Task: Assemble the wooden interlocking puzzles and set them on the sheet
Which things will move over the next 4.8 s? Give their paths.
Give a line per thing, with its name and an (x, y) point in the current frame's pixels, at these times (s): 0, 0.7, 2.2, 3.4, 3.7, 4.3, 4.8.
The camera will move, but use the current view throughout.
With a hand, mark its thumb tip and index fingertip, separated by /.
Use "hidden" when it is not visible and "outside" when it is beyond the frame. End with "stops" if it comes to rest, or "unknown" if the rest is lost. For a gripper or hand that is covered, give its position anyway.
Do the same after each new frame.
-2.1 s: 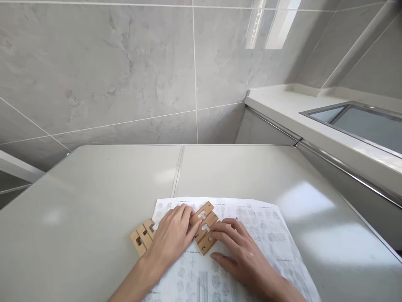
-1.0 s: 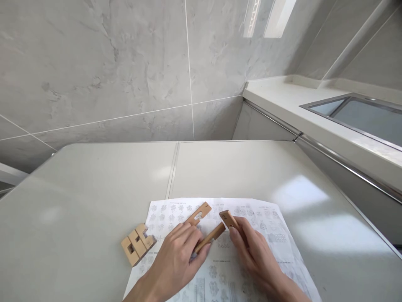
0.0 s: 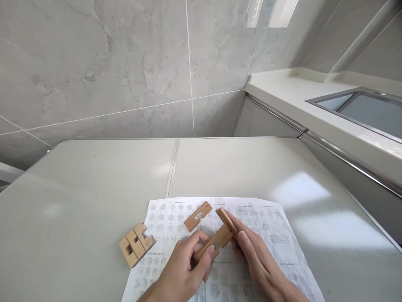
flat wooden slat with T-shaped notch: (198, 216) (198, 216) (198, 216) (198, 216) (198, 216) (213, 220) (219, 231)
flat notched wooden slat: (215, 242) (214, 242) (216, 244) (212, 240) (193, 219) (198, 222) (197, 221)
flat slotted wooden slat marked 3: (228, 223) (225, 227) (222, 245) (217, 242) (194, 217) (199, 218) (197, 216)
left hand: (216, 244)/(212, 260) (217, 246)/(214, 262) (217, 247)/(214, 269) (210, 242)/(218, 255) (188, 223)/(197, 236) (195, 223)/(207, 229) (194, 222)/(207, 230)
right hand: (236, 233)/(220, 213) (231, 245)/(220, 215) (225, 252)/(211, 224) (225, 250)/(218, 221) (227, 247)/(216, 222) (226, 240)/(218, 230) (225, 237)/(220, 226)

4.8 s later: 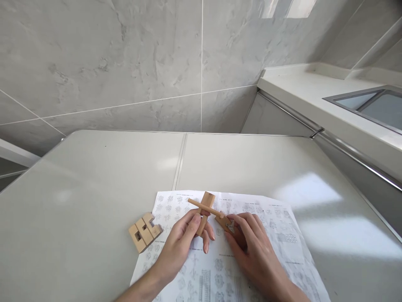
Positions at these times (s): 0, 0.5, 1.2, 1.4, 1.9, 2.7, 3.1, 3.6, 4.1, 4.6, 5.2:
flat wooden slat with T-shaped notch: (225, 223) (236, 219) (232, 227) (231, 229) (232, 226) (221, 232) (220, 234) (236, 210) (273, 193) (274, 192) (272, 196)
flat notched wooden slat: (204, 212) (205, 213) (217, 226) (218, 227) (218, 230) (223, 241) (223, 241) (239, 209) (275, 196) stops
flat slotted wooden slat marked 3: (205, 208) (207, 209) (213, 217) (213, 219) (212, 221) (230, 236) (230, 239) (236, 208) (273, 193) stops
left hand: (202, 213)/(213, 222) (203, 214)/(214, 225) (219, 234)/(231, 237) (218, 233)/(232, 240) (220, 239)/(233, 240) (220, 251)/(225, 280) (216, 249)/(223, 280) (210, 235)/(213, 263) (215, 242)/(214, 262) (217, 244)/(214, 261) (229, 272)/(215, 275)
right hand: (230, 231)/(225, 220) (237, 223)/(231, 223) (242, 235)/(223, 220) (242, 234)/(224, 223) (243, 228)/(226, 223) (231, 237)/(231, 252) (230, 240)/(232, 259) (242, 220)/(244, 241) (268, 201)/(271, 208) (269, 199)/(268, 204) (247, 212)/(247, 223)

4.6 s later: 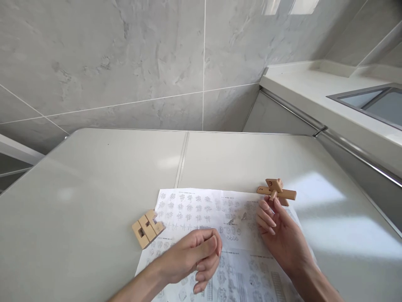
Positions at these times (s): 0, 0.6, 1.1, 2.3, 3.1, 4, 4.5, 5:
wooden block with round-necked notch: (141, 235) (141, 235) (144, 239) (204, 230) (199, 224) (208, 234) (211, 239) (212, 242)
notched wooden block marked 2: (148, 228) (148, 228) (149, 236) (221, 239) (205, 216) stops
square-notched wooden block: (155, 222) (155, 222) (153, 225) (218, 226) (215, 227) (215, 237) (212, 239) (213, 242)
left hand: (220, 240)/(216, 257) (232, 268)/(218, 270) (166, 229)/(153, 207) (221, 241)/(223, 214) (210, 251)/(203, 211) (220, 265)/(213, 217) (224, 277)/(217, 223) (223, 278)/(215, 228)
right hand: (271, 196)/(271, 202) (249, 209)/(250, 220) (244, 225)/(241, 233) (238, 222)/(236, 231) (215, 241)/(216, 234) (226, 243)/(218, 231) (223, 245)/(219, 238) (224, 247)/(219, 240)

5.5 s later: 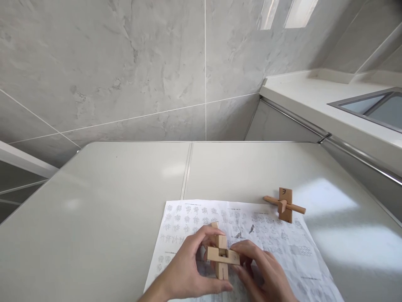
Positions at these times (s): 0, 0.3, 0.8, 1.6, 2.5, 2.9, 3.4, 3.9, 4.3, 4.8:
wooden block with round-necked notch: (222, 258) (224, 262) (223, 265) (219, 256) (206, 227) (207, 227) (213, 236) (218, 245) (220, 252) (223, 255)
notched wooden block marked 2: (215, 229) (215, 229) (215, 229) hidden (211, 237) (226, 247) (228, 246) (226, 252) (224, 254) (223, 255)
square-notched wooden block: (224, 257) (225, 254) (224, 255) (220, 246) (205, 221) (206, 221) (212, 228) (217, 235) (219, 242) (221, 245)
left hand: (235, 296)/(225, 243) outside/(229, 248) outside/(228, 248) (234, 299)/(225, 240) (219, 243)/(207, 213) (218, 243)/(207, 213) (225, 254)/(214, 220) (231, 266)/(222, 227) (232, 274)/(228, 235) (234, 282)/(230, 236)
right hand: (234, 263)/(229, 257) (236, 262)/(231, 255) (236, 260)/(232, 256) (233, 254)/(230, 245) (227, 264)/(213, 252) (233, 249)/(230, 243) (237, 251)/(227, 236) (240, 253)/(233, 247) (240, 254)/(230, 248) (241, 259)/(229, 250)

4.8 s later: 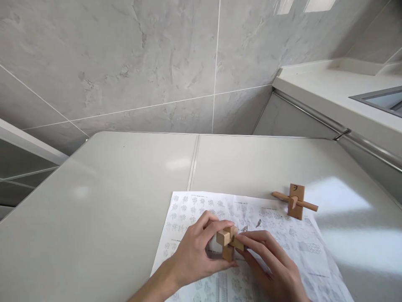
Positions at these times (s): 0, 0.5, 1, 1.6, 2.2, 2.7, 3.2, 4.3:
wooden block with round-necked notch: (229, 245) (230, 247) (229, 251) (234, 259) (234, 245) (226, 240) (226, 239) (230, 250)
notched wooden block marked 2: (236, 243) (234, 246) (234, 249) (237, 264) (237, 246) (227, 246) (227, 242) (230, 254)
square-notched wooden block: (227, 236) (228, 237) (228, 240) (230, 254) (231, 238) (224, 235) (226, 234) (231, 253)
left hand: (238, 271)/(236, 227) (242, 276)/(237, 230) (246, 301)/(237, 232) (240, 299)/(247, 244) (233, 276)/(234, 222) (237, 267)/(232, 219) (238, 261)/(236, 225) (244, 286)/(242, 240)
right hand: (247, 250)/(235, 240) (246, 256)/(237, 238) (245, 250)/(234, 241) (248, 260)/(241, 275) (250, 256)/(231, 260) (232, 251)/(228, 262) (230, 250)/(230, 262) (233, 256)/(230, 267)

